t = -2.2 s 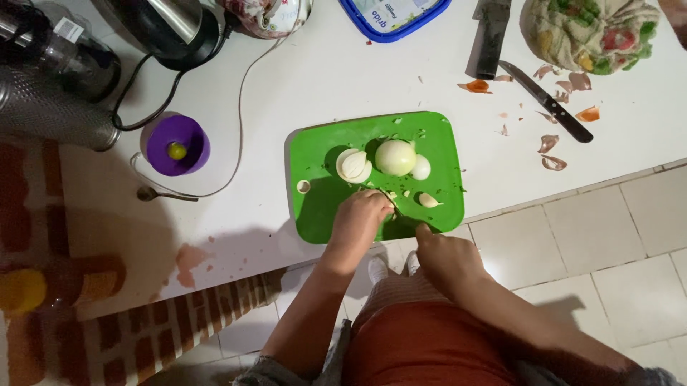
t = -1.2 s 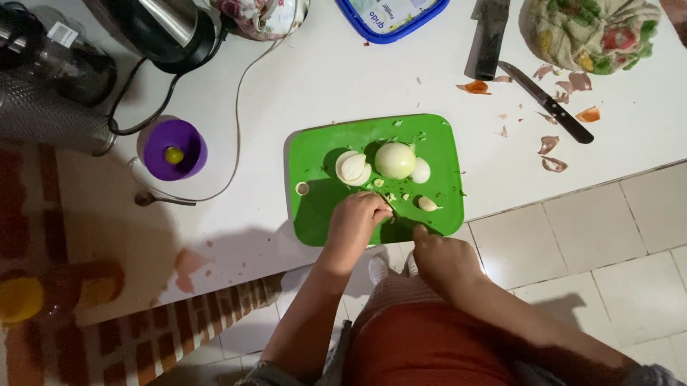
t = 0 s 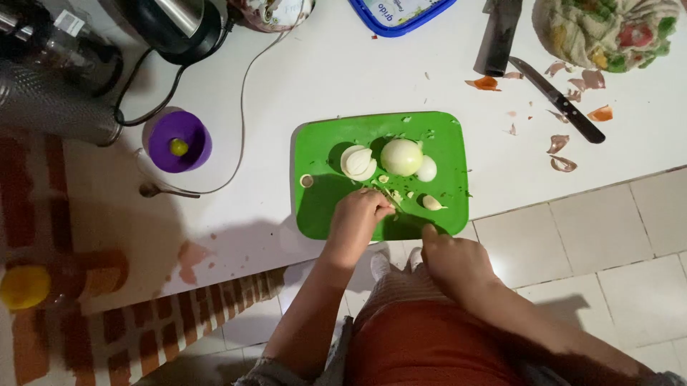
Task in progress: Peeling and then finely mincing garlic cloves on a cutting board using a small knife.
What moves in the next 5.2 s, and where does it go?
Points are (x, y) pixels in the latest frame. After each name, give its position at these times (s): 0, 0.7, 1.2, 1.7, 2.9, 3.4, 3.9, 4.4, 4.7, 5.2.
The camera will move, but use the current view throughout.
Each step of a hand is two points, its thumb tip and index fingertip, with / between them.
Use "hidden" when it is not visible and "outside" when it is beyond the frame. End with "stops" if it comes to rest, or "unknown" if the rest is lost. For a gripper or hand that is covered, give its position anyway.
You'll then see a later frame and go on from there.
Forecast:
small kitchen knife: (404, 212) (405, 216) (394, 208) (399, 215) (387, 204) (392, 209) (389, 207) (384, 202) (393, 213) (383, 206)
left hand: (393, 213)/(384, 208) (389, 208)/(385, 206) (385, 209)/(378, 207) (386, 210)/(382, 206) (383, 208)/(377, 207) (382, 208)/(374, 209) (381, 207)/(374, 206) stops
right hand: (435, 247)/(436, 241) (434, 250)/(435, 242) (421, 240)/(421, 233) (426, 250)/(432, 243) (418, 232)/(417, 226) (419, 239)/(424, 234) (417, 235)/(419, 230) (408, 233)/(410, 228) (422, 242)/(421, 235) (409, 235)/(404, 221)

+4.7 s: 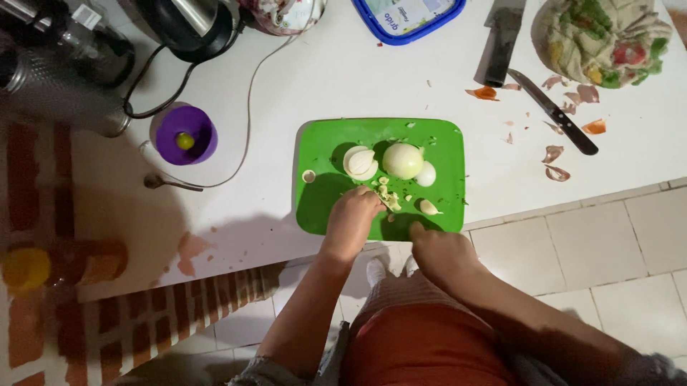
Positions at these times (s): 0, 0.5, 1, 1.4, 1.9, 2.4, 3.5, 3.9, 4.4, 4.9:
small kitchen knife: (395, 214) (386, 206) (394, 214) (390, 211) (429, 205) (414, 216) (410, 221) stops
left hand: (384, 207)/(377, 206) (379, 208)/(374, 208) (379, 209)/(374, 210) (377, 209)/(373, 208) (390, 210)/(396, 199) (397, 208)/(393, 208) stops
right hand: (422, 243)/(422, 237) (410, 236)/(405, 223) (418, 245)/(423, 241) (411, 239)/(413, 235) (447, 239)/(454, 235) (436, 253)/(444, 249) (435, 251)/(437, 245) (427, 245)/(431, 239) (437, 252)/(441, 246) (431, 249)/(435, 244)

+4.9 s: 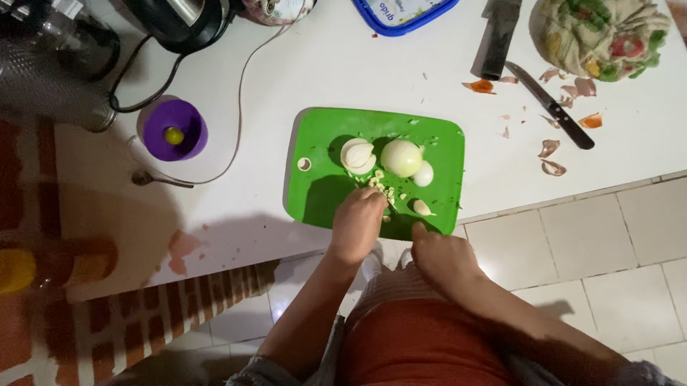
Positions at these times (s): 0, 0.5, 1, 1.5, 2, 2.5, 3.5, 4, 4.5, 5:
small kitchen knife: (398, 213) (407, 209) (415, 228) (404, 229) (389, 240) (378, 213) (369, 225) (368, 226) (356, 215) (362, 224)
peeled garlic clove: (422, 207) (422, 207) (423, 211) (392, 190) (335, 214) (353, 220) (354, 224) (357, 222) stops
left hand: (383, 206)/(379, 209) (379, 205)/(379, 206) (423, 216)/(423, 204) (398, 201)/(395, 182) (342, 218)/(333, 197) (360, 232)/(343, 208) (360, 227)/(351, 224) (360, 230)/(351, 225) (353, 225)/(350, 223) (354, 225)/(349, 221)
right hand: (421, 246)/(425, 242) (431, 248)/(438, 245) (427, 253)/(432, 246) (429, 254)/(430, 239) (409, 256)/(402, 239) (401, 249)/(406, 232) (401, 258)/(404, 249) (407, 259)/(404, 251) (387, 245)/(389, 243) (390, 253)/(394, 250)

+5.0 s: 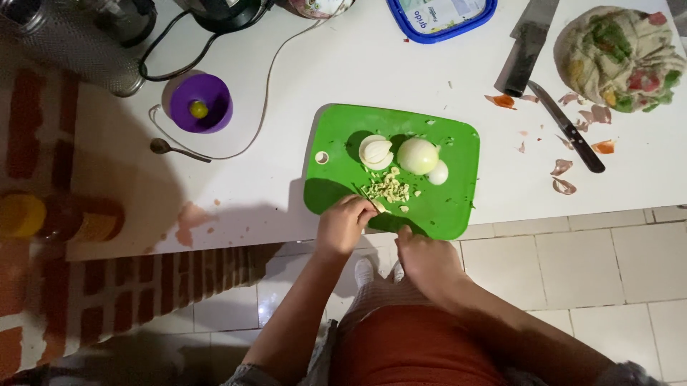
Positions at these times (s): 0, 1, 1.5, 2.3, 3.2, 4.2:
small kitchen knife: (382, 214) (376, 210) (390, 204) (406, 223) (393, 212) (395, 218)
right hand: (408, 246)/(411, 243) (402, 241)/(404, 238) (407, 237)/(417, 233) (414, 244)/(425, 240) (424, 248)/(424, 235) (426, 254)/(425, 235)

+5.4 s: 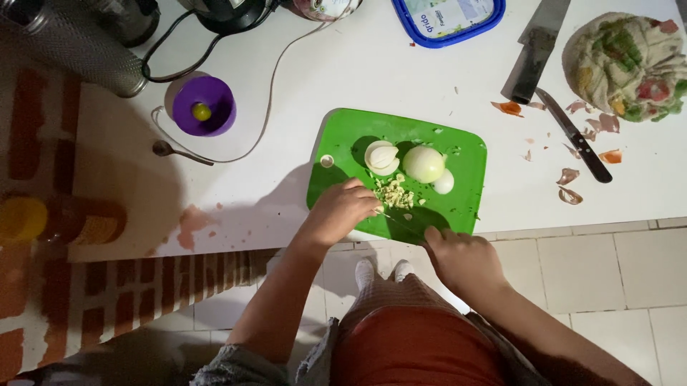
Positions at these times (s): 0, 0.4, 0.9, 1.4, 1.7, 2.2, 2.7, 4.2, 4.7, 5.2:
small kitchen knife: (405, 225) (395, 217) (381, 201) (393, 209) (405, 213) (437, 218) (419, 211) (390, 214) (393, 214) (387, 207)
green plastic cutting board: (397, 176) (397, 176) (398, 177) (390, 175) (384, 170) (389, 167) stops
left hand: (375, 216)/(378, 207) (375, 218)/(372, 212) (372, 215)/(373, 208) (377, 217)/(377, 211) (378, 215)/(380, 206) (380, 210)/(376, 204) (381, 204)/(373, 185) (381, 204)/(374, 203) stops
right hand: (438, 247)/(440, 241) (426, 236)/(426, 230) (417, 226)/(411, 218) (433, 225)/(424, 212) (448, 231)/(447, 224) (456, 239)/(469, 236) (435, 238)/(445, 236) (414, 249)/(415, 235) (419, 250)/(422, 232) (412, 243)/(410, 235)

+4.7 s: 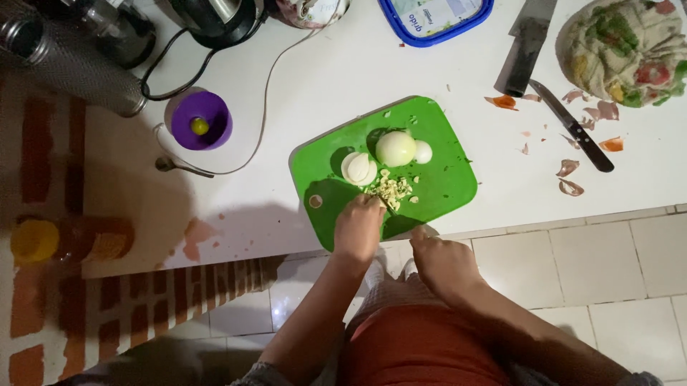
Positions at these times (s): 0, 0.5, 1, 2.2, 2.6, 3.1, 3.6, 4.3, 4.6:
small kitchen knife: (395, 218) (388, 211) (392, 216) (394, 217) (385, 208) (388, 214) (390, 216) (388, 213) (382, 208)
right hand: (424, 251)/(426, 233) (416, 245)/(414, 237) (424, 251)/(422, 233) (423, 254)/(419, 228) (413, 242)/(410, 229) (420, 251)/(417, 238) (417, 253)/(419, 239) (421, 252)/(415, 228) (406, 239)/(407, 228)

